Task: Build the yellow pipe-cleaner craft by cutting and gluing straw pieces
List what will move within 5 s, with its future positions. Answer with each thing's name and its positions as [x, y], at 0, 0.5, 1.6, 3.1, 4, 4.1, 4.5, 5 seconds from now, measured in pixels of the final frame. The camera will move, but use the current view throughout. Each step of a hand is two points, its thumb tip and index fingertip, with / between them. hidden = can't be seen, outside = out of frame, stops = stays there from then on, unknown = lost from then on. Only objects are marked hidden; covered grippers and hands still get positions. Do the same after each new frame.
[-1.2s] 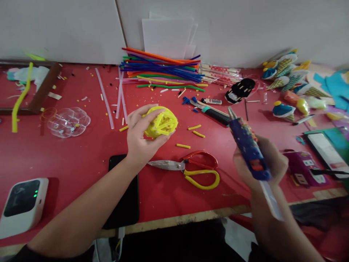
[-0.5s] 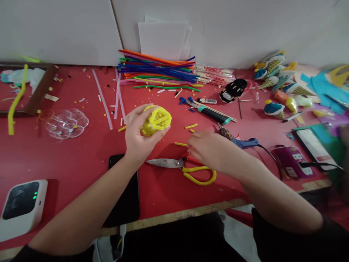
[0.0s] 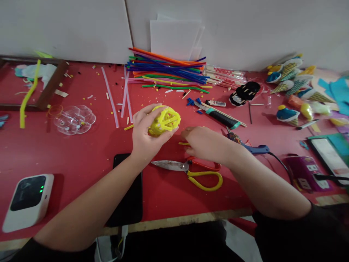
yellow pipe-cleaner craft: [164, 122] [167, 123] [168, 124] [171, 125] stops
short yellow pipe-cleaner piece: [184, 143] [201, 100] [179, 125] [183, 127] [182, 127] [182, 126] [179, 130] [179, 130]
left hand: [173, 129]/[167, 110] [175, 131]/[168, 112] [179, 131]/[173, 115] [182, 137]/[177, 113] [183, 137]/[176, 112] [183, 137]/[177, 113] [183, 139]/[178, 113] [185, 140]/[178, 115]
right hand: [188, 146]/[185, 145] [198, 101]/[204, 87] [184, 127]/[182, 131] [189, 117]/[188, 119] [190, 115]/[187, 118] [190, 116]/[189, 119] [186, 121]/[183, 130] [183, 120]/[180, 126]

